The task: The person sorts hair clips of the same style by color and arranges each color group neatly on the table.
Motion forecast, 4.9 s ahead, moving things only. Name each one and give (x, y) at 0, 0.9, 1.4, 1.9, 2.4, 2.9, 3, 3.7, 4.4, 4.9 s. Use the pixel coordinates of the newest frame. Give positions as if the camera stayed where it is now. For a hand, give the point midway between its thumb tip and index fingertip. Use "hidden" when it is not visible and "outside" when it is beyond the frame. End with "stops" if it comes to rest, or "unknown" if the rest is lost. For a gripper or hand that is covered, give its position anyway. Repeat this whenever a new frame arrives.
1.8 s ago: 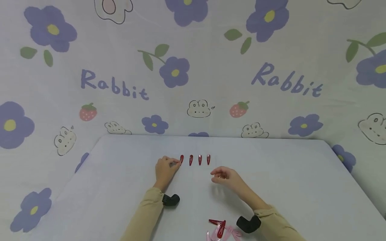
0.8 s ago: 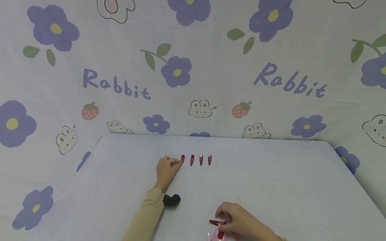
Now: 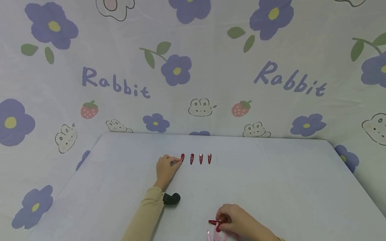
red snap hair clip: (220, 225) (220, 222) (223, 218) (223, 204) (220, 180) (219, 162) (219, 160) stops
right hand: (219, 216) (220, 213) (222, 208) (223, 196) (222, 174) (220, 157) stops

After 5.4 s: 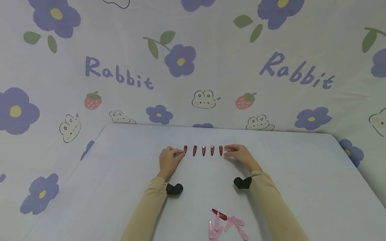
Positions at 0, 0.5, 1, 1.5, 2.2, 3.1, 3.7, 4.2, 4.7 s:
red snap hair clip: (220, 214) (220, 214) (220, 214) (220, 214) (220, 214) (220, 213) (223, 209) (223, 194) (225, 193)
right hand: (225, 148) (225, 157) (227, 173) (231, 173) (222, 193) (219, 201) (222, 200) (223, 189) (224, 188)

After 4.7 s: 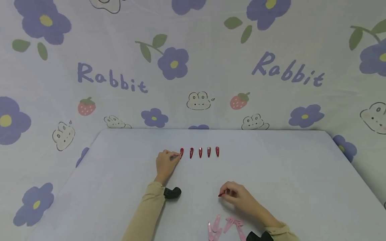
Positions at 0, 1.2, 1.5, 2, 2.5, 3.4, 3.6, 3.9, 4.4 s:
red snap hair clip: (223, 193) (226, 172) (226, 162) (226, 155) (226, 151) stops
right hand: (221, 188) (226, 166) (226, 156) (227, 151) (227, 147) stops

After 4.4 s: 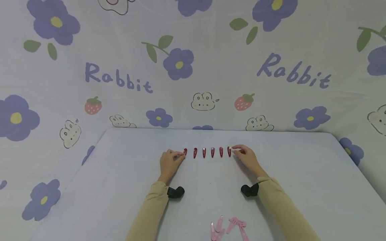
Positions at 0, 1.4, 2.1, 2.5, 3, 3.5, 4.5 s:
pink snap hair clip: (220, 224) (220, 224) (221, 220) (221, 220) (220, 213) (220, 213) (201, 198)
left hand: (188, 152) (201, 180) (223, 210) (222, 210) (221, 203) (219, 205) (204, 190)
right hand: (233, 147) (233, 200) (232, 212) (233, 210) (236, 208) (235, 206) (235, 206)

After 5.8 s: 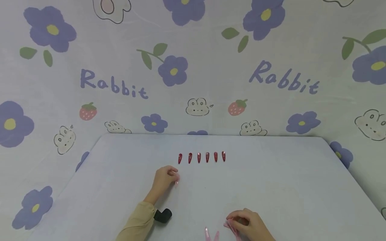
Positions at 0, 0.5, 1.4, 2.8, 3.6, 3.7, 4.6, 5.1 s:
pink snap hair clip: (232, 227) (232, 227) (232, 227) (228, 200) (207, 179) (204, 178) (189, 173) (188, 174)
right hand: (229, 211) (229, 211) (229, 210) (226, 188) (209, 172) (207, 172) (194, 166) (193, 168)

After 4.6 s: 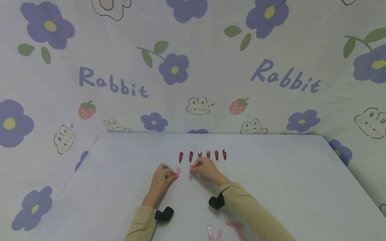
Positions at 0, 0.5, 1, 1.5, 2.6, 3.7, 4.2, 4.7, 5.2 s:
right hand: (196, 165) (195, 167) (194, 167) (192, 167) (201, 161) (212, 204) (212, 216) (212, 218) (216, 219)

